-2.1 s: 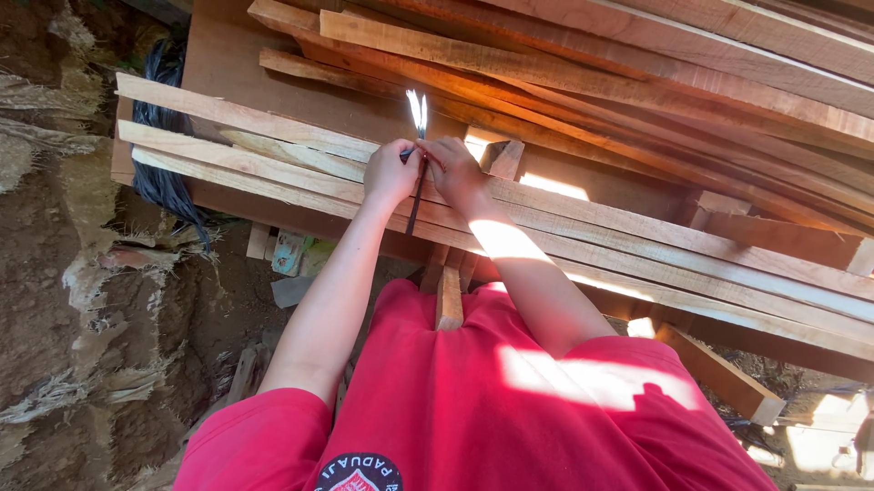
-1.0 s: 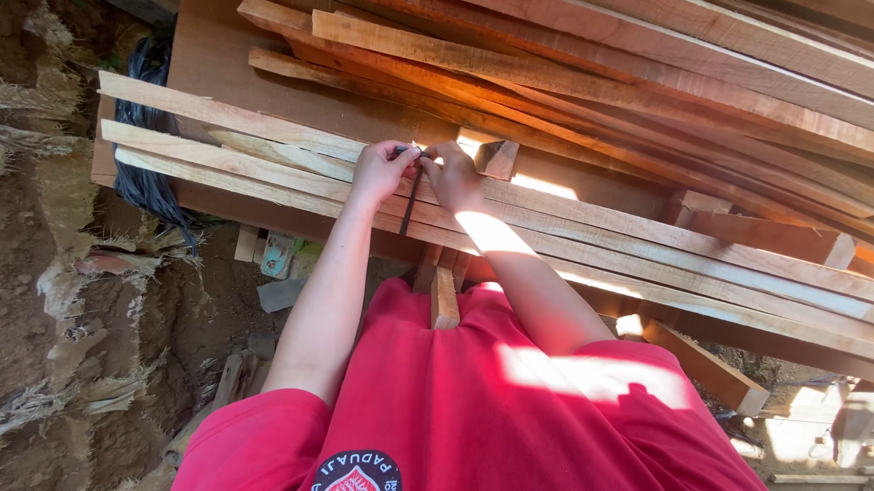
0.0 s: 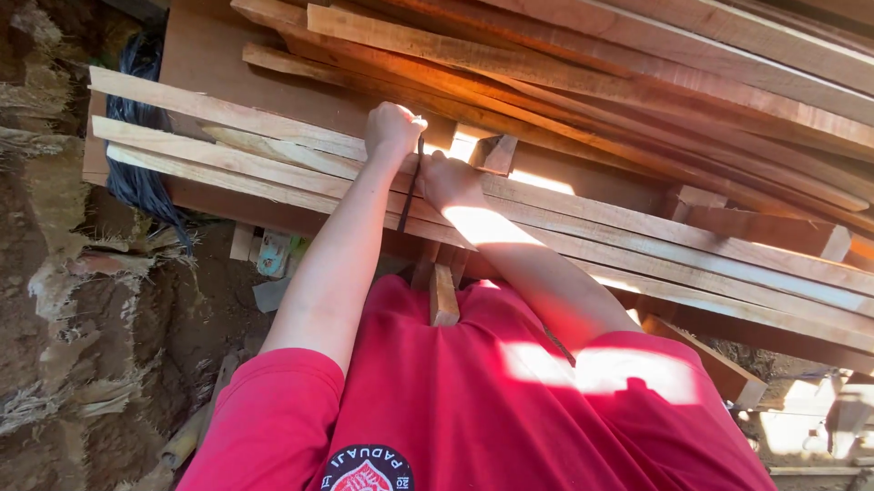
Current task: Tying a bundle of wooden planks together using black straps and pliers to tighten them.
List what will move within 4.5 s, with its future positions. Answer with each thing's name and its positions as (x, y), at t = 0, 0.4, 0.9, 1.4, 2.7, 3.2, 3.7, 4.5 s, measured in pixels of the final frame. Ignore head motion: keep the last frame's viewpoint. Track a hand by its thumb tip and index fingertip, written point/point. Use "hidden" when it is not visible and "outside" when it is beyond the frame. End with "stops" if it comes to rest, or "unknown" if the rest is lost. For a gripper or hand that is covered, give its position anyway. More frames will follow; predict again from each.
left hand: (419, 131)/(415, 127) (422, 125)/(421, 129) (418, 129)/(415, 129) (442, 230)/(428, 186) (443, 240)/(419, 172) (330, 194)/(312, 161) (262, 185)/(267, 147) (172, 164)/(166, 164)
right hand: (424, 174)/(432, 171) (421, 160)/(434, 170) (424, 164)/(434, 174) (447, 242)/(468, 192) (457, 251)/(461, 191) (335, 198)/(343, 163) (267, 182)/(281, 131) (279, 189)/(292, 133)

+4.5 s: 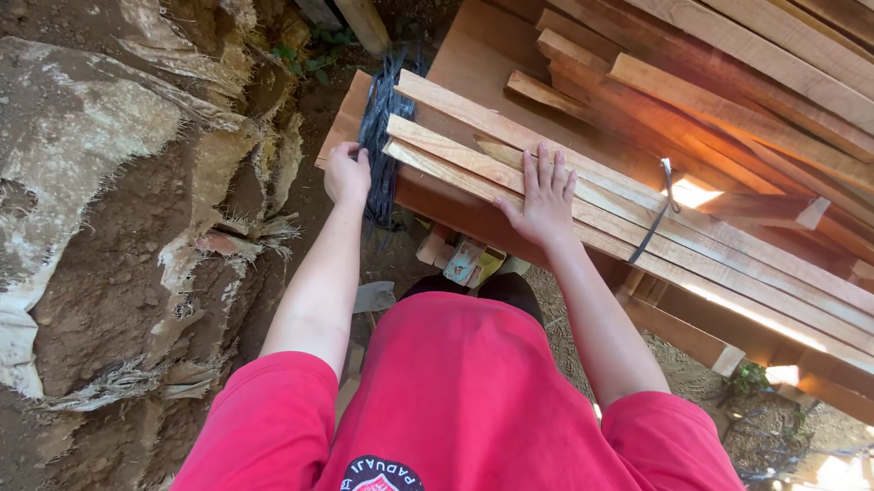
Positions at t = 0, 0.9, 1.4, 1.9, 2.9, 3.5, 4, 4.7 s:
black plastic strap: hidden (407, 126) (557, 183) (831, 333) (861, 317) (865, 316) (784, 301) (820, 308)
left hand: (368, 153)/(360, 152) (393, 170)/(394, 166) (447, 139)/(454, 140) (760, 240)/(754, 234) (750, 339)/(801, 297) (736, 337)/(793, 300) (763, 356)/(812, 320) (759, 356)/(815, 313)
right hand: (498, 202)/(527, 152) (398, 124)/(393, 125) (546, 135)/(534, 134) (813, 278)/(798, 296) (858, 314)/(860, 309) (856, 314)/(865, 307) (792, 270)/(778, 280) (842, 277)/(822, 283)

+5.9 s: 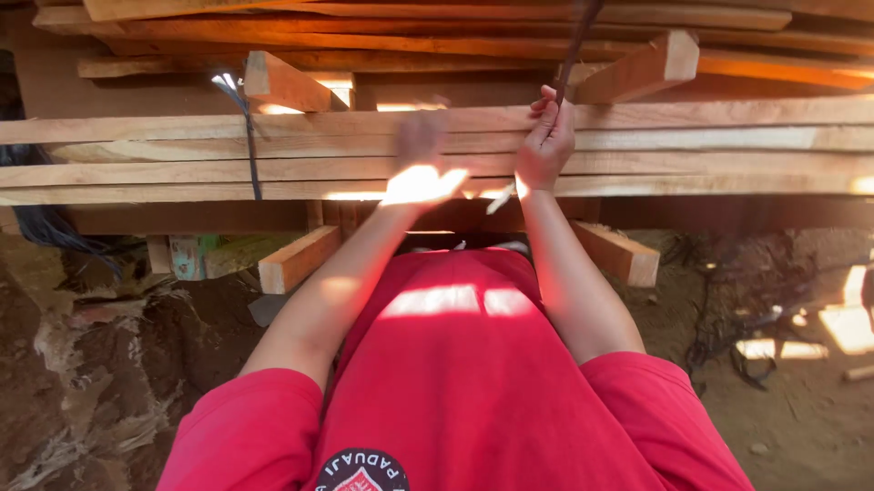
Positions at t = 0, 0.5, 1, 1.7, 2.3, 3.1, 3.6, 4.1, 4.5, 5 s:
black plastic strap: (549, 134) (478, 249) (475, 243) (476, 116) (464, 74) (470, 151) (463, 139) (480, 120) (480, 91) (492, 88)
left hand: (471, 167)/(451, 108) (429, 140)/(410, 105) (457, 108)/(436, 117) (488, 115)/(478, 124) (470, 81)/(471, 98) (475, 94)/(474, 120) (465, 76)/(467, 104) (454, 62)/(463, 84) (484, 37)/(487, 65) (495, 65)/(491, 89)
right hand: (545, 105)/(531, 91) (470, 231)/(462, 233) (468, 225)/(472, 220) (459, 217)/(455, 234) (471, 210)/(477, 225) (500, 60)/(485, 81) (446, 180)/(462, 138) (472, 134)/(475, 138) (470, 113)/(476, 116) (475, 108)/(473, 105)

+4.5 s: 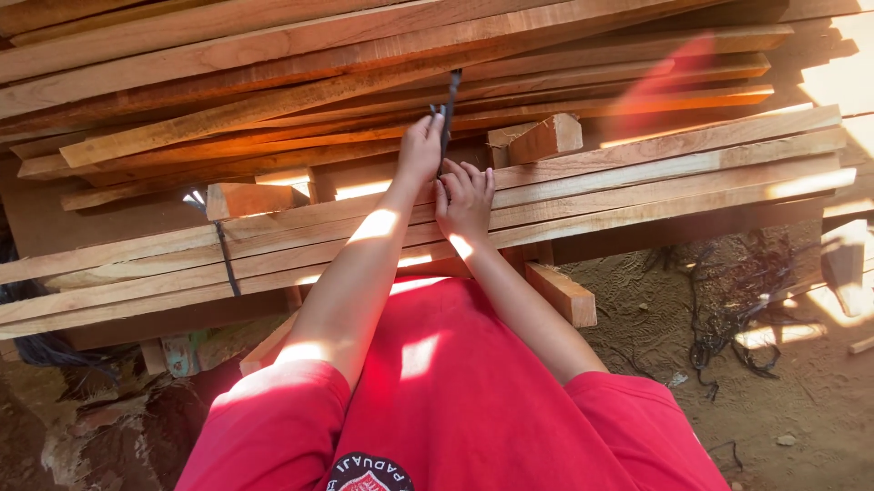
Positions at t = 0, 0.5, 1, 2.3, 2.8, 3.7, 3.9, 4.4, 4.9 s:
black plastic strap: (441, 161) (451, 158) (446, 168) (437, 166) (443, 165) (452, 176) (448, 170) (443, 176) (441, 175)
left hand: (437, 117)/(444, 138) (449, 141)/(450, 160) (438, 178)/(447, 175) (444, 165)/(440, 170) (425, 149)/(425, 145) (446, 167)/(445, 165) (442, 165)/(442, 167) (444, 161)/(441, 164) (445, 158)/(440, 162)
right hand: (435, 182)/(441, 183) (439, 175)/(437, 173) (440, 169)/(439, 173) (435, 180)/(433, 179) (442, 167)/(438, 178) (448, 158)/(452, 164) (440, 173)/(450, 161) (446, 178)/(443, 180) (442, 182)/(441, 176)

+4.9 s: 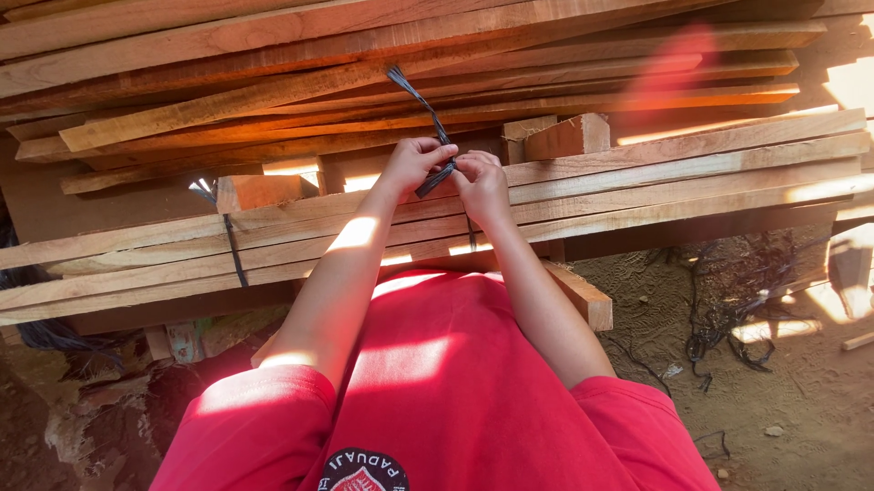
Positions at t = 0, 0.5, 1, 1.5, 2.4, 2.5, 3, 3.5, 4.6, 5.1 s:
black plastic strap: (452, 166) (458, 158) (458, 149) (453, 182) (448, 186) (450, 179) (450, 162) (453, 182) (458, 182) (456, 165)
left hand: (456, 149)/(451, 154) (451, 144)/(450, 154) (456, 135)/(457, 149) (449, 132)/(448, 145) (448, 146)/(452, 159) (446, 145)/(451, 157) (444, 154)/(452, 161) (447, 146)/(454, 158) (450, 154)/(458, 162) (459, 167)/(461, 170)
right hand: (452, 175)/(452, 168) (452, 163)/(452, 156) (461, 152)/(451, 165) (460, 201)/(459, 202) (455, 205)/(454, 202) (456, 205)/(454, 204) (457, 152)/(445, 172) (449, 203)/(445, 211) (457, 189)/(452, 199) (461, 155)/(453, 178)

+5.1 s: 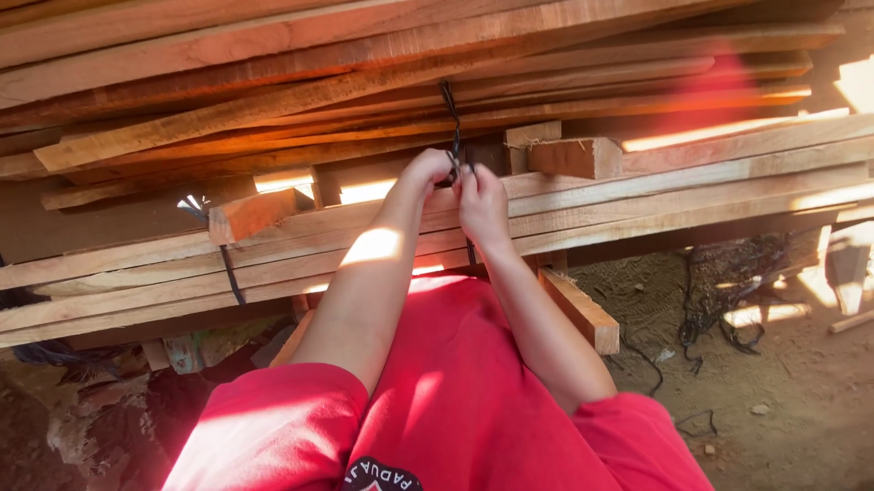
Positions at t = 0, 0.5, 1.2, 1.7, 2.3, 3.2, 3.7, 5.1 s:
black plastic strap: (459, 172) (464, 188) (460, 196) (462, 192) (466, 169) (471, 187) stops
left hand: (461, 170)/(464, 173) (465, 157)/(469, 170) (462, 186)/(460, 187) (461, 167)/(462, 176) (462, 166)/(449, 166) (467, 160)/(457, 165) (459, 155)/(461, 160) (459, 151)/(463, 160)
right hand: (465, 169)/(457, 193) (461, 224)/(454, 220) (461, 229)/(454, 224) (461, 226)/(453, 220) (477, 159)/(468, 180) (478, 142)/(469, 162) (469, 140)/(463, 158) (469, 177)/(458, 189)

